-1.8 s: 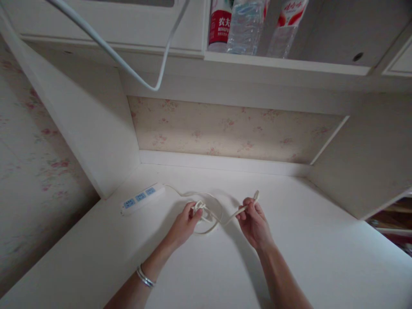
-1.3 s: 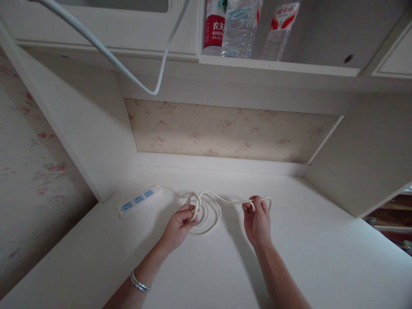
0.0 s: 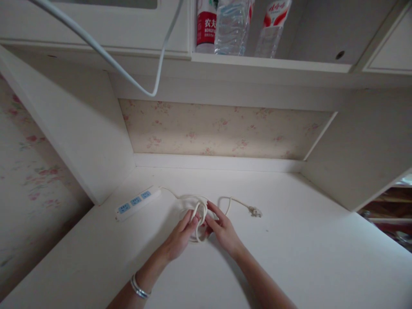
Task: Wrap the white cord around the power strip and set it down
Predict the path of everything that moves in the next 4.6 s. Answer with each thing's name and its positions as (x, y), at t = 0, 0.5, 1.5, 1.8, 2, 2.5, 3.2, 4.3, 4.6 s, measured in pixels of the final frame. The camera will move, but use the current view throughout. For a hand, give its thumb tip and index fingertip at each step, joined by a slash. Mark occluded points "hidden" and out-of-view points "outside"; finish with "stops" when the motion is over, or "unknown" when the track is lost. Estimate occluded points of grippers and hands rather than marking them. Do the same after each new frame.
left hand: (198, 218)/(204, 220) (199, 221)/(203, 227) (196, 215)/(207, 225) (204, 222)/(211, 224) (198, 218)/(202, 215) (194, 218)/(202, 220) (196, 218)/(201, 216) (190, 210)/(192, 208) (198, 217)/(203, 215)
right hand: (207, 217)/(206, 203) (212, 214)/(206, 204) (212, 213)/(206, 213) (210, 216)/(207, 223) (210, 214)/(208, 225) (203, 225)/(199, 225) (213, 214)/(210, 203) (218, 211)/(213, 214) (210, 219)/(204, 216)

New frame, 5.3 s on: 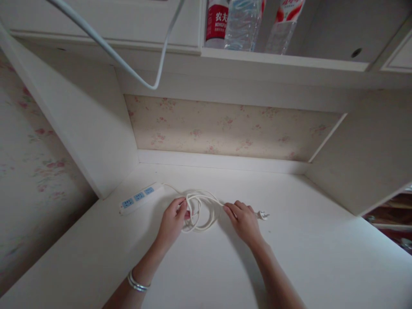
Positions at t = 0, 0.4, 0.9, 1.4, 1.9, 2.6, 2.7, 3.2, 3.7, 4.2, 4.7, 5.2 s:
white power cord with plug: (200, 211) (199, 212) (201, 218) (201, 222) (197, 216) (199, 219) (198, 222) (198, 223) (201, 228) (203, 226) (197, 228) (201, 223)
left hand: (187, 202)/(188, 200) (191, 204)/(193, 199) (192, 208)/(194, 213) (196, 213)/(201, 210) (188, 205)/(190, 204) (192, 214)/(201, 205) (194, 215)/(203, 206) (195, 215)/(204, 213) (192, 208)/(197, 207) (187, 207)/(192, 205) (184, 205)/(189, 202) (193, 210)/(196, 203)
right hand: (225, 209)/(224, 208) (232, 207)/(228, 209) (225, 214)/(220, 216) (220, 217)/(215, 219) (224, 215)/(220, 206) (229, 213)/(217, 199) (223, 216)/(210, 203) (203, 223)/(200, 217) (212, 209)/(207, 215) (219, 204)/(215, 213) (201, 221)/(201, 215) (222, 205)/(214, 207)

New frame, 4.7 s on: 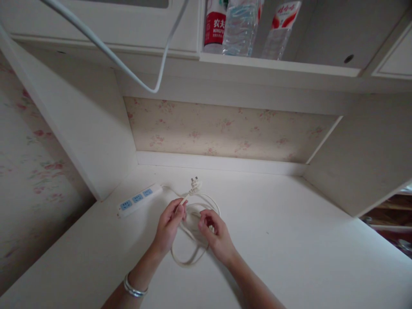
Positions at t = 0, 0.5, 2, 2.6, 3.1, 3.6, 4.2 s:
white power cord with plug: (196, 229) (200, 225) (199, 216) (201, 215) (209, 213) (206, 213) (204, 212)
left hand: (183, 207)/(188, 204) (192, 211)/(195, 205) (183, 203)/(183, 209) (195, 213)/(196, 220) (202, 225)/(206, 224) (185, 210)/(184, 220) (180, 220)/(180, 226)
right hand: (200, 222)/(199, 216) (221, 206)/(213, 209) (234, 203)/(233, 215) (212, 212)/(206, 224) (220, 206)/(219, 216) (233, 201)/(229, 205) (232, 202)/(228, 204)

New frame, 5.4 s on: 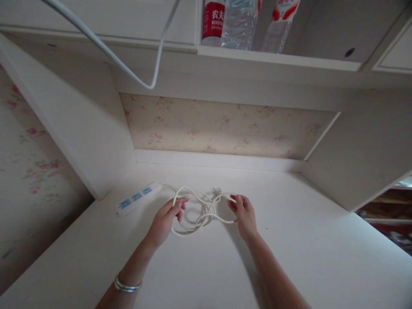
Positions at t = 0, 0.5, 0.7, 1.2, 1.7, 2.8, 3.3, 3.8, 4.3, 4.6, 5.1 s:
white power cord with plug: (203, 212) (199, 213) (204, 213) (206, 211) (206, 209) (216, 197) (200, 194) (198, 203) (204, 203) (207, 202) (211, 203)
left hand: (180, 202)/(187, 200) (174, 207)/(182, 197) (197, 212)/(202, 209) (196, 200)/(197, 207) (205, 177)/(204, 182) (203, 204)/(204, 210) (161, 176)/(162, 179) (176, 177)/(180, 182) (202, 196)/(204, 200) (200, 198)/(204, 198) (179, 188)/(181, 190)
right hand: (238, 197)/(234, 198) (234, 198)/(230, 199) (232, 197)/(229, 197) (235, 197)/(232, 199) (196, 218)/(196, 203) (291, 175)/(291, 176) (295, 182)/(292, 181) (271, 185)/(271, 183) (214, 198)/(212, 184) (216, 205)/(210, 187) (246, 200)/(243, 199)

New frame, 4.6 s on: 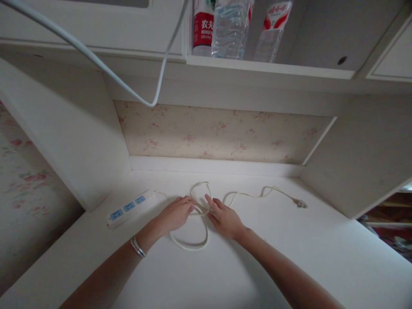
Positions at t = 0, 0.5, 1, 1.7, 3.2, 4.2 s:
white power strip with blue sockets: (130, 208) (130, 208) (130, 208) (130, 208) (110, 206) (168, 220)
white power cord with plug: (202, 212) (207, 212) (214, 201) (208, 204) (211, 203) (234, 221)
left hand: (194, 208)/(199, 208) (174, 197)/(176, 198) (161, 188)/(163, 187) (176, 203)/(176, 199) (126, 205)/(114, 206) (196, 217)/(195, 199)
right hand: (211, 215)/(205, 196) (244, 208)/(240, 207) (282, 200)/(280, 201) (223, 206)/(221, 205) (198, 226)/(198, 233) (199, 224)/(197, 222)

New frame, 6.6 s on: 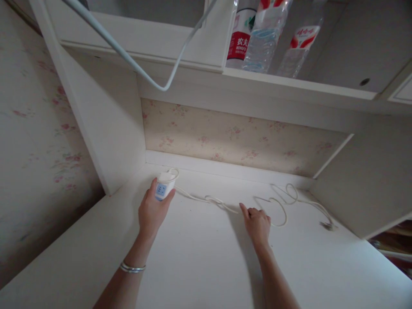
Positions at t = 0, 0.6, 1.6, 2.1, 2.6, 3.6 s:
white power strip with blue sockets: (160, 194) (135, 192) (190, 212) (196, 222) (205, 234) (204, 225)
white power cord with plug: (232, 209) (249, 207) (246, 213) (248, 220) (268, 214) (241, 225)
left hand: (171, 190)/(155, 179) (148, 186)/(127, 179) (199, 214)/(196, 195) (200, 228)/(204, 206) (207, 240)/(211, 227) (207, 233)/(210, 210)
right hand: (243, 207)/(248, 218) (263, 210)/(266, 215) (203, 220)/(204, 222) (210, 233)/(218, 238) (206, 215)/(218, 221) (219, 198)/(222, 209)

